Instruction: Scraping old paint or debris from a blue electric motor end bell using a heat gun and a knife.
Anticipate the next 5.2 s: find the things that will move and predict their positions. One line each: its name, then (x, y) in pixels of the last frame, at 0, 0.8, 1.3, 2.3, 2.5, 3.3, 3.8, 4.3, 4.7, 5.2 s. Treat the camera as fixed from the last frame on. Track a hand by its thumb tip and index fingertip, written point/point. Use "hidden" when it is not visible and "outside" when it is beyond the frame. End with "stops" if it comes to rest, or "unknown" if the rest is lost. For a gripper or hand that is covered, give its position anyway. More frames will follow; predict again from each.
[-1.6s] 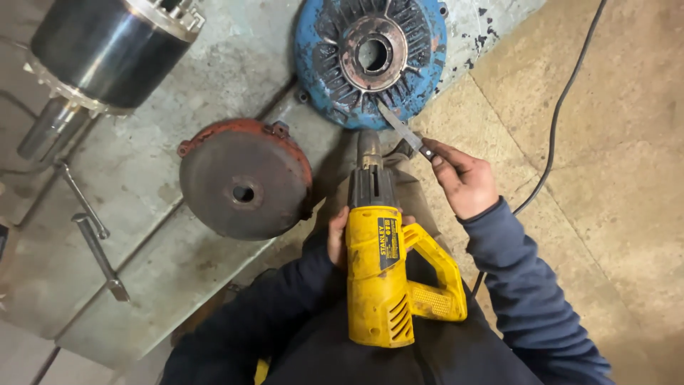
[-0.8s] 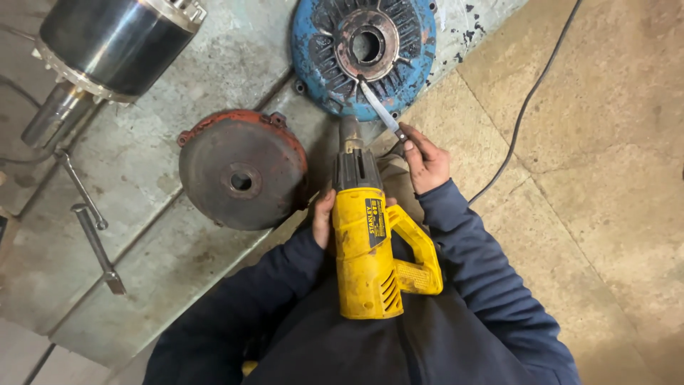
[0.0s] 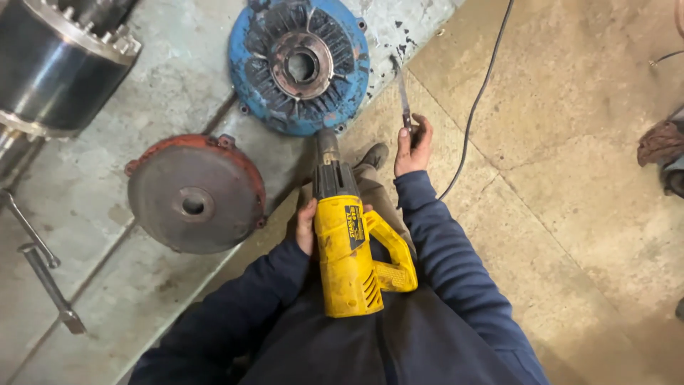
yellow Stanley heat gun: (343, 231) (369, 237) (366, 239) (316, 226) (310, 224) stops
dark-handled knife: (406, 107) (418, 94) (410, 113) (346, 149) (344, 145) (333, 140) (344, 143) (334, 131) (332, 134) (338, 137)
left hand: (310, 197)/(359, 197) (334, 205)/(380, 200) (325, 217)/(373, 198) (282, 188)/(336, 189) (275, 187)/(332, 189) (276, 186)/(336, 191) (275, 186)/(336, 192) (272, 187)/(334, 191) (273, 183)/(336, 188) (274, 181)/(337, 188)
right hand: (404, 130)/(416, 117) (436, 107)/(422, 106) (421, 117)/(415, 117) (369, 171)/(361, 152) (368, 173)/(359, 153) (356, 167)/(346, 144) (363, 158)/(357, 144) (354, 151)/(347, 135) stops

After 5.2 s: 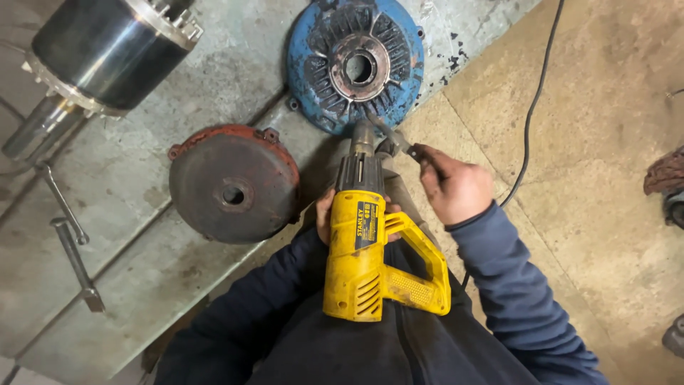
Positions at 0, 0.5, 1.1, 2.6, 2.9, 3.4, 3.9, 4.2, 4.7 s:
yellow Stanley heat gun: (357, 227) (358, 228) (362, 230) (352, 230) (355, 231) (363, 225) (372, 227) stops
dark-handled knife: (405, 147) (406, 149) (395, 150) (405, 143) (404, 128) (394, 124) (396, 142) (390, 152) (389, 145)
left hand: (329, 183)/(388, 197) (330, 189)/(389, 200) (335, 189)/(391, 202) (323, 191)/(382, 198) (325, 194)/(384, 199) (330, 194)/(389, 194) (334, 201)/(390, 192) stops
right hand: (424, 161)/(417, 146) (427, 165)/(418, 149) (416, 165)/(407, 153) (438, 157)/(409, 141) (438, 145)/(406, 128) (432, 137)/(406, 124) (416, 159)/(406, 137) (404, 171)/(396, 148) (404, 167)/(397, 144)

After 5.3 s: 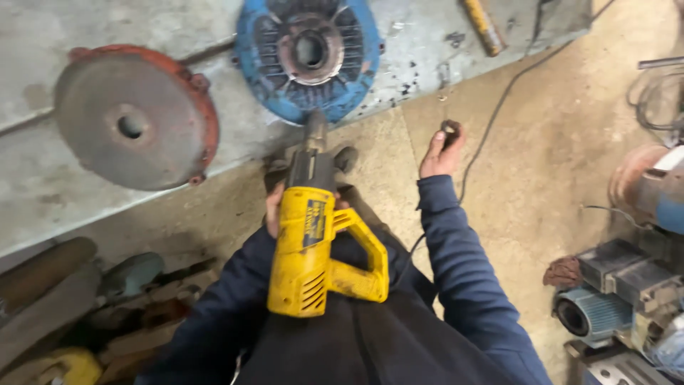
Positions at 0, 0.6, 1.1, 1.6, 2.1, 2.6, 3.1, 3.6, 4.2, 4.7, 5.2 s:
yellow Stanley heat gun: (305, 222) (301, 224) (308, 217) (309, 216) (309, 214) (306, 212) (305, 213) (305, 212) (296, 207) stops
dark-handled knife: (447, 120) (423, 154) (355, 142) (348, 139) (354, 127) (359, 132) (358, 141) (349, 150) (348, 137) (332, 114) (337, 103)
left hand: (280, 182)/(333, 189) (271, 186)/(326, 188) (281, 180)/(337, 186) (283, 177)/(340, 188) (282, 172)/(340, 186) (280, 171)/(338, 185) (280, 172)/(336, 183) (279, 171)/(334, 181) (270, 166)/(327, 179) (274, 162)/(332, 182) (272, 158)/(328, 179)
right hand: (438, 132)/(453, 121) (416, 162)/(423, 154) (372, 161)/(367, 138) (362, 155)/(355, 132) (369, 147)/(362, 122) (372, 148)/(366, 129) (369, 154)/(364, 136) (360, 167)/(355, 139) (355, 161)/(350, 133) (348, 146)/(341, 115) (359, 126)/(347, 106)

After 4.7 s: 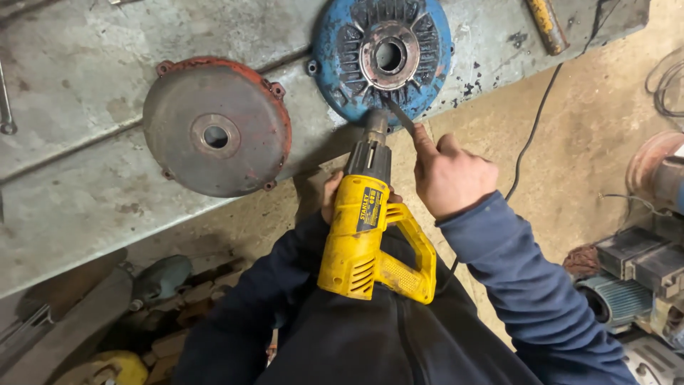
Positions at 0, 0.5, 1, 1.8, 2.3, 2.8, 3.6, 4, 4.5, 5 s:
dark-handled knife: (407, 124) (413, 114) (427, 124) (465, 151) (461, 158) (444, 158) (420, 139) (429, 133) stops
right hand: (422, 155)/(417, 126) (433, 136)/(424, 117) (435, 144)/(437, 129) (469, 165)/(480, 159) (452, 173)/(453, 171) (454, 176)/(451, 171) (433, 167)/(430, 144) (446, 154)/(440, 136) stops

